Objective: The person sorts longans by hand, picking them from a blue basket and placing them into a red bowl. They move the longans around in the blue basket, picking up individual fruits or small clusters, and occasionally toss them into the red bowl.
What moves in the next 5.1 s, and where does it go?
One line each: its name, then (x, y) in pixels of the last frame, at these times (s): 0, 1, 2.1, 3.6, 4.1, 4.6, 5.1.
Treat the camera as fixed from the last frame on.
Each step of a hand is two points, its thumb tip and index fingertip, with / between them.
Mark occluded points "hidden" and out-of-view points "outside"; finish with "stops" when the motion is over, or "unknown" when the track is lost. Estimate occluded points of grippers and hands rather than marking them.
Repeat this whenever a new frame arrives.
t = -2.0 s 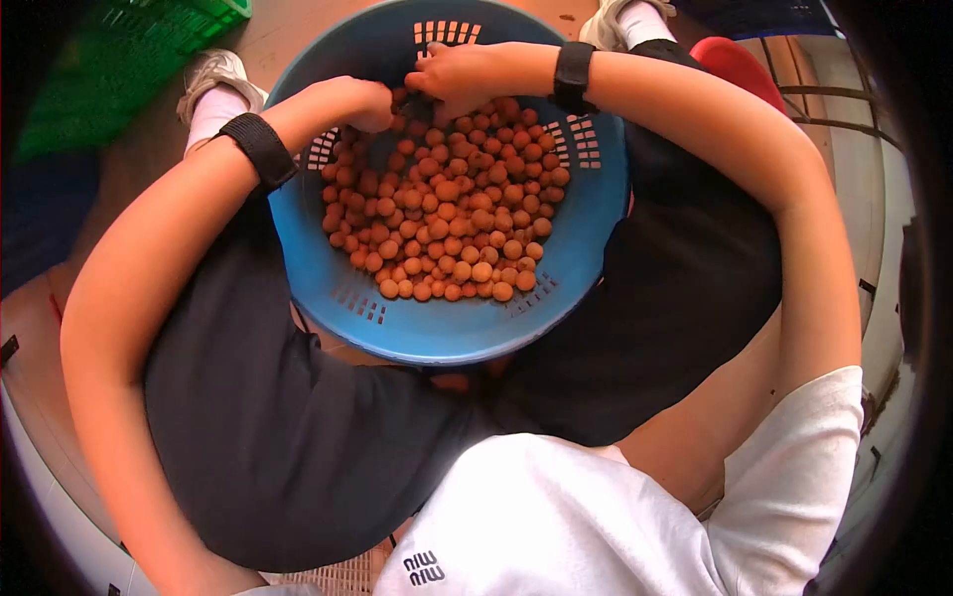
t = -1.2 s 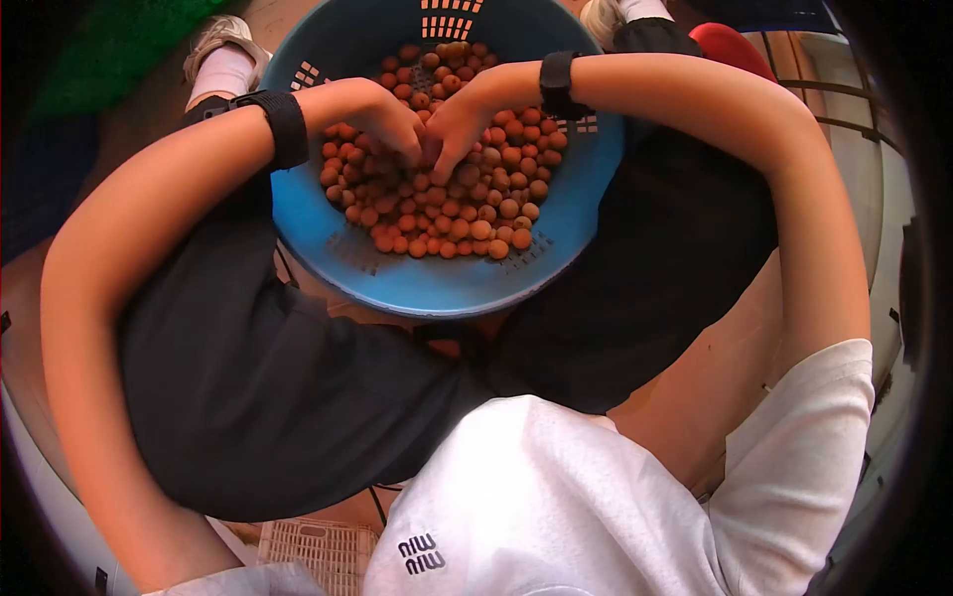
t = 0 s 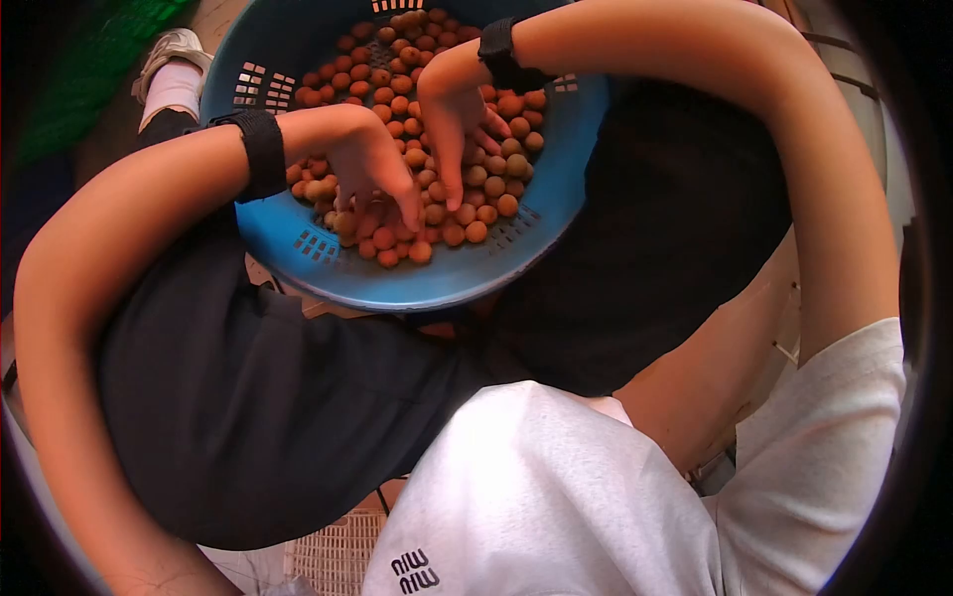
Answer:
handful of longans: hidden (343, 183) hidden outside hidden hidden hidden
left hand: (406, 232)/(413, 230) (389, 206)/(355, 215) (410, 46)/(395, 46) outside outside (357, 66)/(351, 31) (364, 64)/(376, 45)
right hand: (432, 185)/(459, 170) (433, 148)/(455, 137) unknown

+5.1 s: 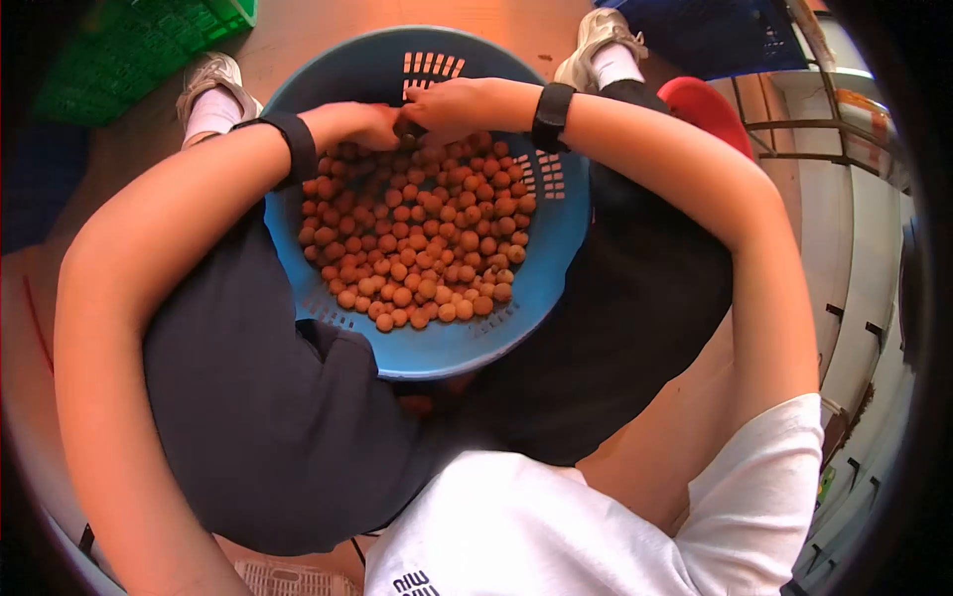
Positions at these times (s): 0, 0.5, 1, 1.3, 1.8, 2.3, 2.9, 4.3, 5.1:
handful of longans: hidden hidden hidden hidden hidden hidden (374, 243) (412, 119) (438, 94)
left hand: (386, 146)/(398, 128) (383, 183)/(376, 173) (394, 177)/(385, 173) (396, 195)/(384, 187) (402, 203)/(387, 210) (411, 227)/(400, 211) (403, 235)/(380, 252) (458, 106)/(440, 127) (454, 90)/(473, 83)
right hand: (423, 143)/(414, 120) (421, 160)/(423, 137) (424, 201)/(425, 180) (413, 213)/(419, 192) (430, 231)/(424, 195) (445, 244)/(442, 224) (462, 258)/(473, 253) outside/(643, 14) (438, 98)/(398, 25)

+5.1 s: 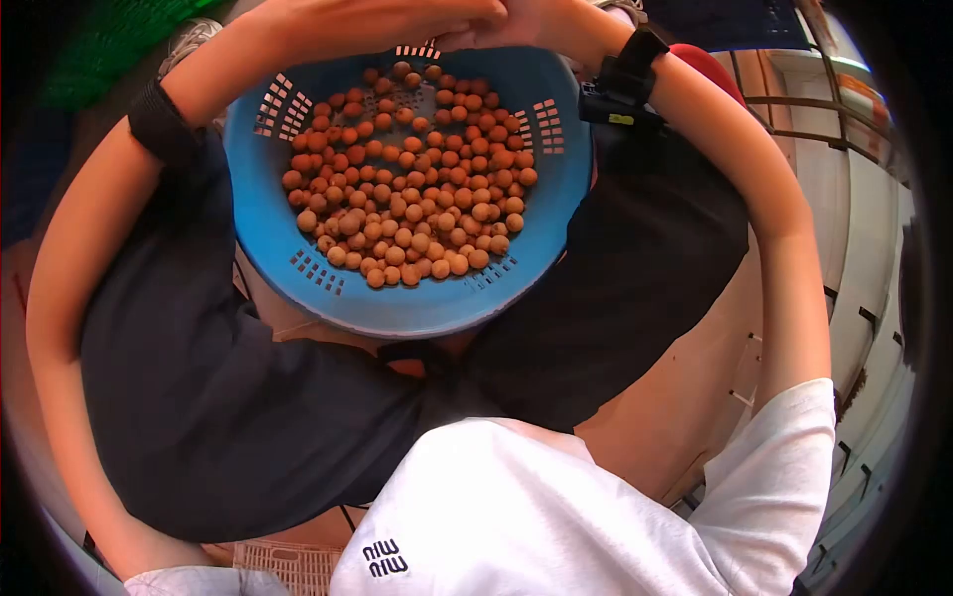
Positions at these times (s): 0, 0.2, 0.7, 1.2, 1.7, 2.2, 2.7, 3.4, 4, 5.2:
handful of longans: (436, 38) (445, 30) (467, 12) hidden hidden hidden hidden hidden hidden hidden
handful of longans: hidden hidden hidden hidden hidden hidden hidden hidden (497, 177) (706, 51)
handful of longans: hidden hidden hidden hidden hidden hidden hidden hidden (341, 199) (344, 149)
left hand: (455, 29)/(475, 22) (477, 17)/(521, 7) outside outside (372, 95)/(392, 62) (377, 121)/(385, 115) (378, 154)/(381, 148) (386, 178)/(370, 184) (377, 224)/(360, 231) (390, 164)/(376, 176)
right hand: (436, 39)/outside (450, 28)/outside outside/(441, 18) (660, 41)/(665, 58) (683, 63)/(689, 56) (433, 75)/(419, 67) (442, 119)/(451, 111) (455, 145)/(468, 145) (459, 188)/(477, 199) (706, 18)/(695, 51)

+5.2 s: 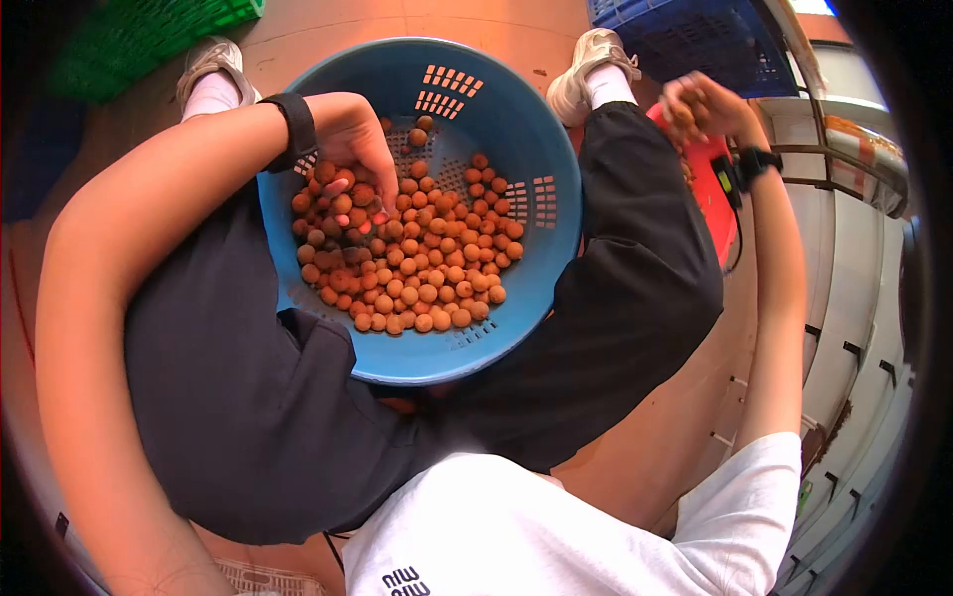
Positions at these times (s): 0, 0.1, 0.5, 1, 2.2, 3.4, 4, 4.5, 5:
handful of longans: (686, 110) (709, 152) hidden hidden hidden hidden hidden hidden hidden
handful of longans: (347, 195) (348, 196) (353, 173) (386, 156) (421, 206) hidden hidden hidden hidden
left hand: (387, 214)/(373, 224) (387, 214)/(373, 224) (391, 193)/(374, 199) (462, 192)/(410, 200) (466, 201)/(473, 196) (364, 166)/(380, 138) (359, 166)/(359, 168) (348, 200)/(342, 198) (347, 230)/(380, 233)
right hand: (687, 77)/(676, 112) (703, 120)/(693, 144) (691, 151)/(699, 166) (364, 141)/(383, 189) (431, 223)/(445, 229) (633, 111)/(641, 117) (616, 100)/(615, 84) (432, 172)/(421, 147) (416, 195)/(413, 196)

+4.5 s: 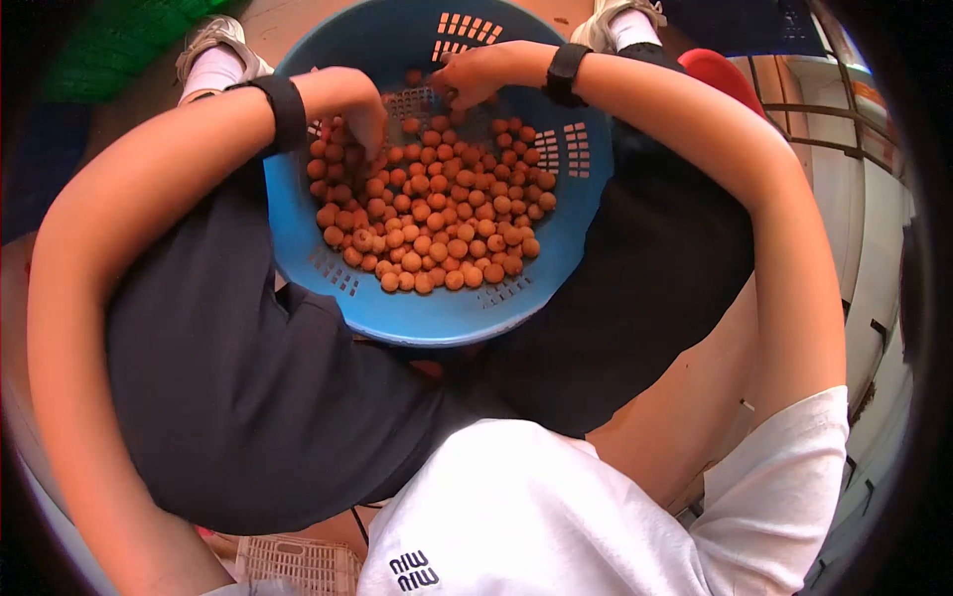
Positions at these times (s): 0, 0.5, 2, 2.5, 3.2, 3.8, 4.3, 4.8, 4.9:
blue plastic basket: (436, 170) (436, 170) (436, 170) (436, 170) (436, 170) (438, 167) (419, 158) (438, 166) (438, 166)
handful of longans: hidden hidden (460, 234) (452, 134) (748, 86) hidden hidden hidden hidden
left hand: (363, 157)/(356, 155) (365, 189)/(400, 188) (440, 173)/(426, 188) (436, 130)/(417, 148) (421, 119)/(414, 125) (438, 31)/(439, 23) (426, 35)/(420, 27) (400, 96)/(411, 79) (398, 102)/(416, 84)
right hand: (452, 120)/(437, 95) (438, 146)/(434, 147) (418, 217)/(432, 259) (396, 112)/(421, 169) (761, 59)/(731, 56) (695, 54)/(698, 61) (491, 71)/(500, 70) (482, 130)/(480, 116) (481, 146)/(489, 133)

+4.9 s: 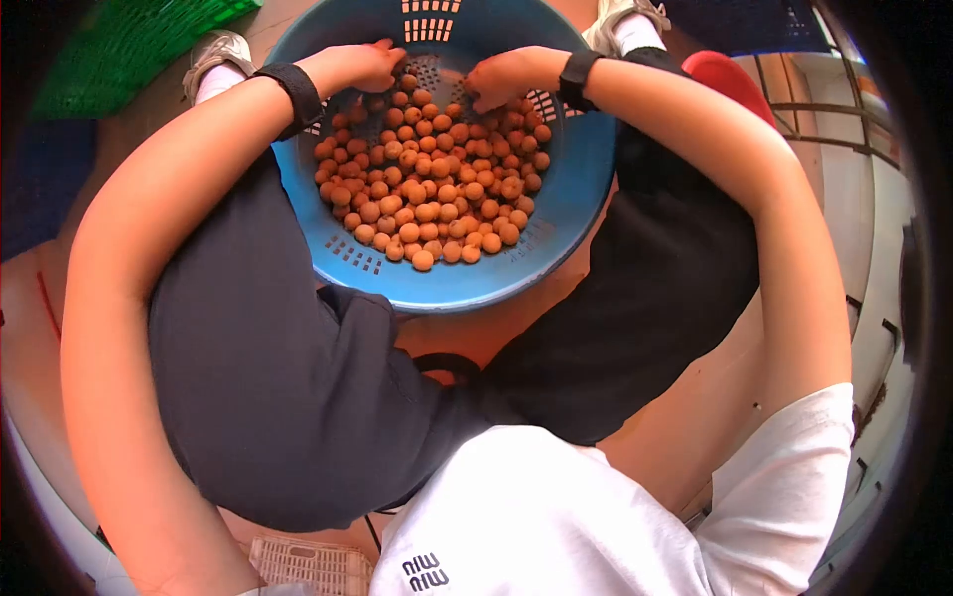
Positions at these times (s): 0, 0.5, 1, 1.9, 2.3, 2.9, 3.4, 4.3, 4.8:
handful of longans: hidden hidden (481, 157) (460, 66) (721, 6) hidden hidden hidden hidden
handful of longans: hidden hidden (382, 169) (353, 142) (350, 144) outside (573, 46) hidden hidden
left hand: (386, 78)/(400, 57) (374, 135)/(369, 136) (366, 191)/(402, 174) (385, 168)/(377, 173) (384, 161)/(373, 166) outside (567, 49)/(582, 43) outside (409, 19)/(399, 24)
right hand: (480, 110)/(484, 95) (468, 112)/(481, 115) (436, 132)/(434, 144) (407, 41)/(429, 77) outside/(709, 0) (728, 19)/(714, 20) outside/(483, 16) outside outside

